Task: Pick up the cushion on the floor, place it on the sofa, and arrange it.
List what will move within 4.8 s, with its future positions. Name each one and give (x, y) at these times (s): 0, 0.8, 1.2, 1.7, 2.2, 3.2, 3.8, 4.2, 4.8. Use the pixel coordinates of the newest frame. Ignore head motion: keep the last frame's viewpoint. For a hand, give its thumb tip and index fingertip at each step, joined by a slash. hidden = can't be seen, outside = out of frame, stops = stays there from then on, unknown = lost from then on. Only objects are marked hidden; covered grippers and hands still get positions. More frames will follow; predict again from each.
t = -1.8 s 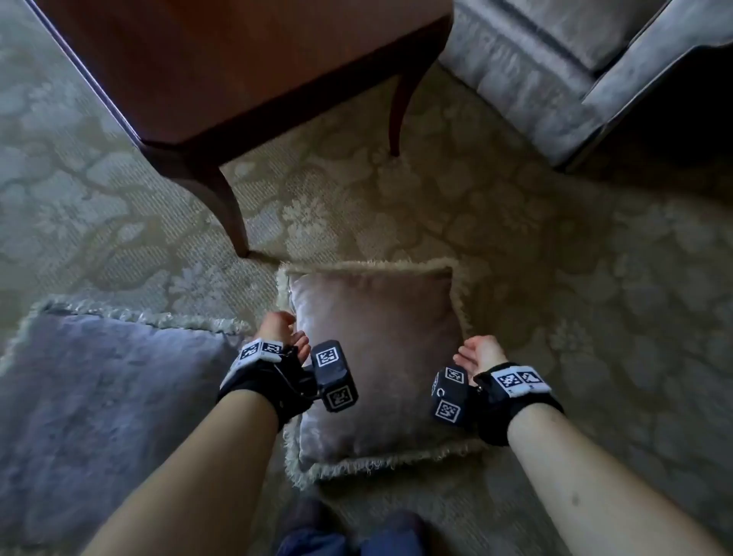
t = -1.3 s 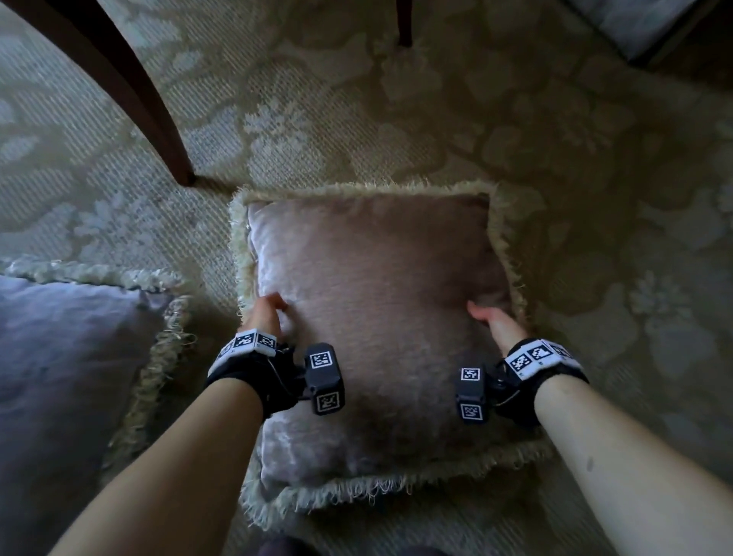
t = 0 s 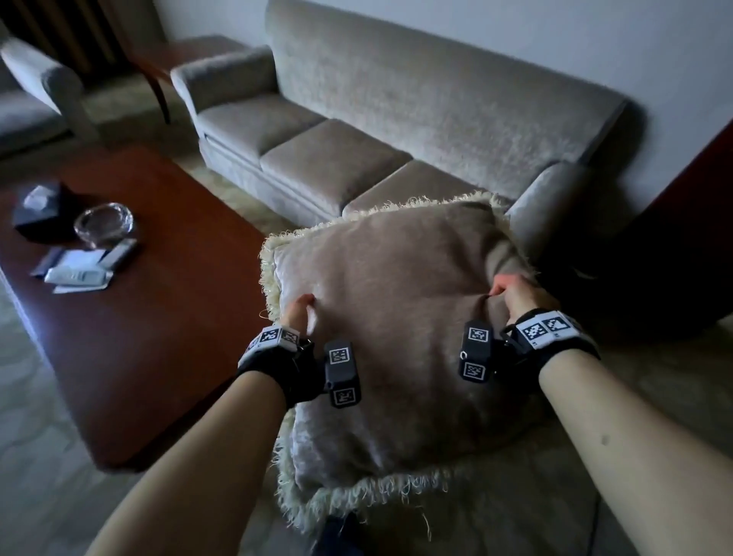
brown velvet fringed cushion: (399, 344) (494, 92) (468, 84) (497, 79) (484, 145) (474, 130) (474, 152) stops
left hand: (318, 295)/(323, 315) (445, 68)/(429, 93) (419, 81)/(395, 113) (459, 62)/(460, 81) (463, 124)/(454, 129) (473, 133)/(484, 117) (444, 158)/(436, 151) (431, 172)/(436, 157) (418, 160)/(410, 155)
right hand: (485, 291)/(490, 298) (516, 74)/(518, 76) (515, 72)/(517, 76) (529, 116)/(529, 116) (499, 174)/(508, 188) (474, 133)/(485, 126) (481, 173)/(497, 174) (469, 186)/(486, 182) (494, 191)/(510, 194)

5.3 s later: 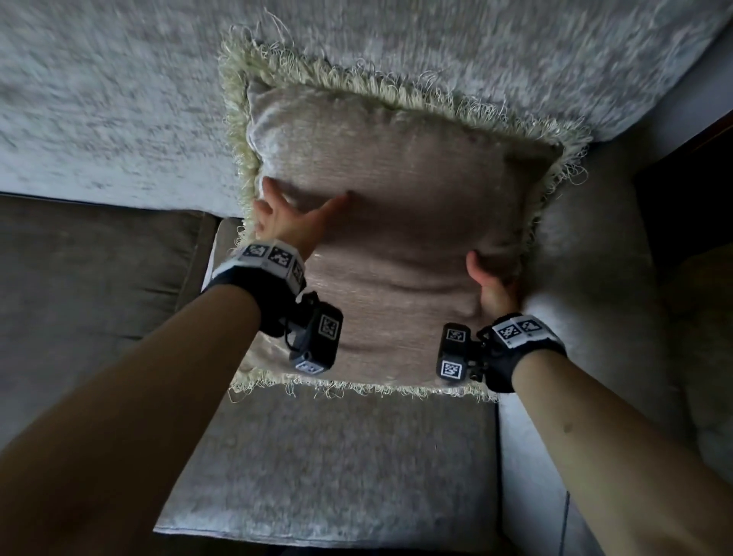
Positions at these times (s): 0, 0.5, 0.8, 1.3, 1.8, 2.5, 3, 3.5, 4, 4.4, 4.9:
brown velvet fringed cushion: (389, 241) (392, 248) (355, 214) (355, 173) (372, 177) (375, 168) (382, 150) (377, 159) stops
left hand: (348, 190)/(267, 178) (263, 147)/(269, 198) (184, 182)/(191, 237) (263, 233)/(257, 251) (246, 160)/(248, 151) (225, 131)/(210, 114) (222, 124)/(213, 105) (228, 166)/(205, 172) (137, 195)/(166, 212) unknown
right hand: (463, 244)/(497, 266) (490, 258)/(501, 263) (475, 170)/(504, 167) (438, 133)/(503, 107) (495, 180)/(491, 208) (526, 191)/(544, 195) (537, 191)/(552, 190) (514, 207)/(531, 231) (396, 148)/(383, 145) unknown

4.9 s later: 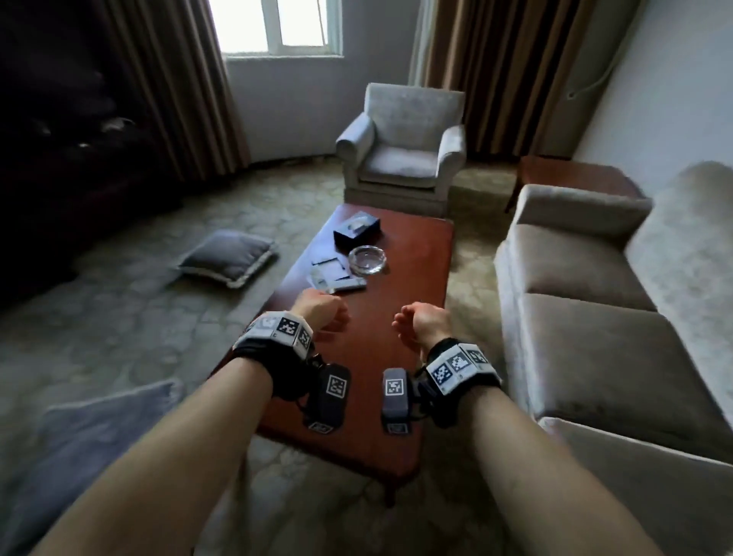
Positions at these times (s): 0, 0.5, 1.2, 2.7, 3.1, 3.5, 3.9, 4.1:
grey-brown velvet fringed cushion: (80, 447) (80, 447) (80, 447) (64, 413) (38, 346) (140, 349) (341, 412) (439, 428)
left hand: (343, 307)/(350, 311) outside outside (29, 386)/(11, 415) (6, 288)/(19, 311) (96, 257)/(125, 267) (292, 291)/(299, 277) (432, 307)/(410, 293)
right hand: (407, 310)/(401, 309) (27, 372)/(2, 378) (21, 387)/(5, 389) (103, 372)/(146, 390) (100, 306)/(147, 348) (190, 323)/(267, 392) (463, 467)/(510, 533) (603, 483)/outside

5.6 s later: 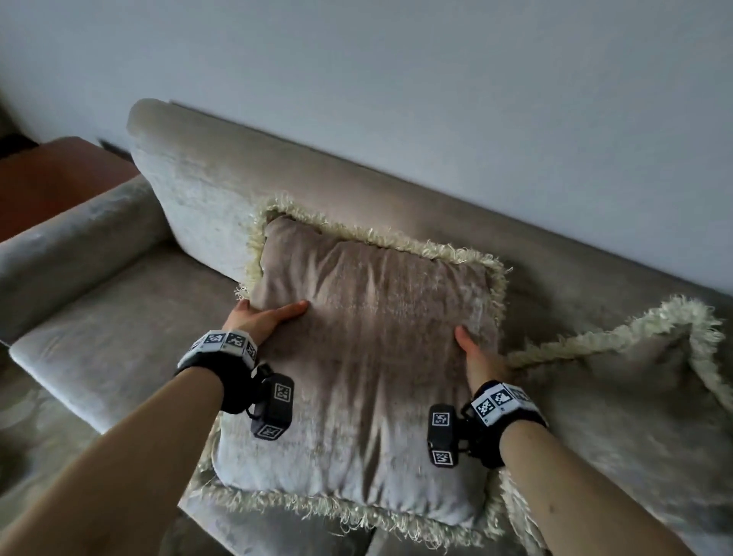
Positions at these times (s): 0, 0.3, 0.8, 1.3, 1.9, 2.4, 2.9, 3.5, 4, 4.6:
grey-brown velvet fringed cushion: (364, 369) (352, 334) (346, 323) (342, 320) (353, 324) (358, 327) (350, 326) (355, 326) (341, 323) (340, 319)
left hand: (305, 301)/(262, 303) (313, 282)/(289, 292) (311, 283)/(289, 289) (331, 303)/(340, 283) (306, 335)/(300, 312) (299, 381)/(327, 352) (314, 396)/(331, 357) (310, 389)/(328, 353) (342, 314)/(347, 288) (306, 321)/(281, 309)
right hand: (451, 319)/(463, 353) (422, 314)/(447, 348) (397, 332)/(403, 364) (354, 317)/(368, 298) (366, 364)/(392, 354) (330, 394)/(346, 351) (303, 389)/(327, 345) (310, 398)/(331, 355) (345, 318)/(358, 298) (375, 288)/(407, 274)

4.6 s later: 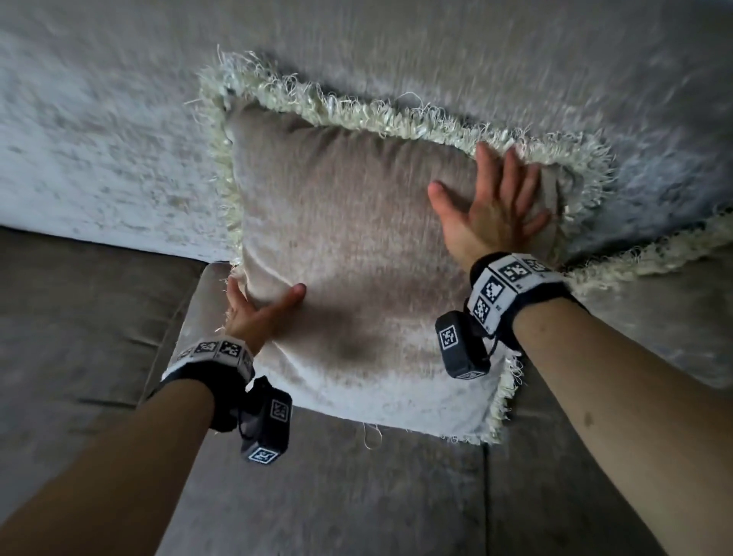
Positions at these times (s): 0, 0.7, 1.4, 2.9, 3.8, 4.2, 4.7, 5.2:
grey-brown velvet fringed cushion: (372, 264) (380, 244) (366, 244) (366, 244) (356, 214) stops
left hand: (303, 287)/(233, 275) (304, 242)/(251, 270) (312, 173)/(238, 172) (287, 181)/(211, 145) unknown
right hand: (431, 184)/(483, 140) (525, 173)/(534, 192) (545, 235)/(539, 253) (520, 225)/(518, 232) unknown

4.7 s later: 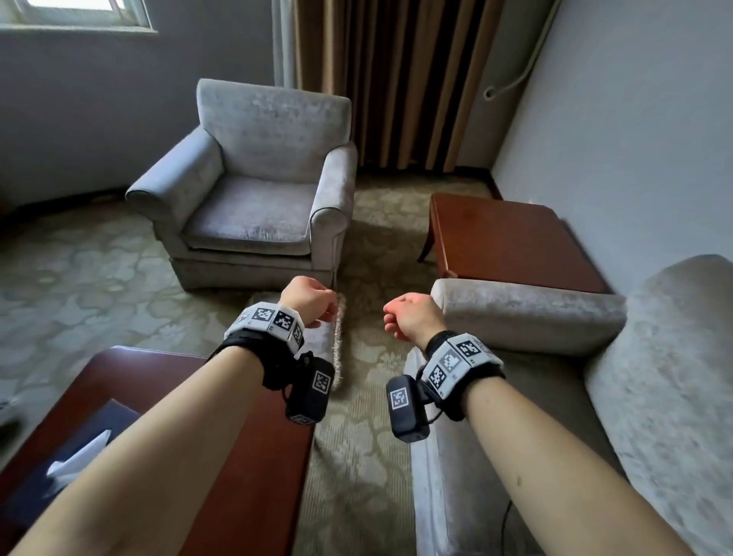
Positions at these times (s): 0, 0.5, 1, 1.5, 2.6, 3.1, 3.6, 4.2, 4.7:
mottled grey velvet fringed cushion: (315, 338) (315, 338) (315, 338) (315, 338) (295, 320) (261, 230) (354, 188) (561, 328) (668, 448)
left hand: (335, 297)/(337, 303) (303, 243)/(309, 244) (266, 256)/(269, 251) (257, 282)/(258, 287) (253, 307)/(244, 325) (197, 202)/(180, 224) (304, 149)/(290, 163) (532, 242)/(516, 251) (652, 335)/(633, 335)
right hand: (388, 308)/(384, 312) (358, 242)/(357, 240) (322, 239)/(319, 233) (299, 272)/(296, 271) (306, 287)/(331, 299) (286, 197)/(308, 221) (398, 140)/(416, 171) (687, 311)/(708, 369) outside

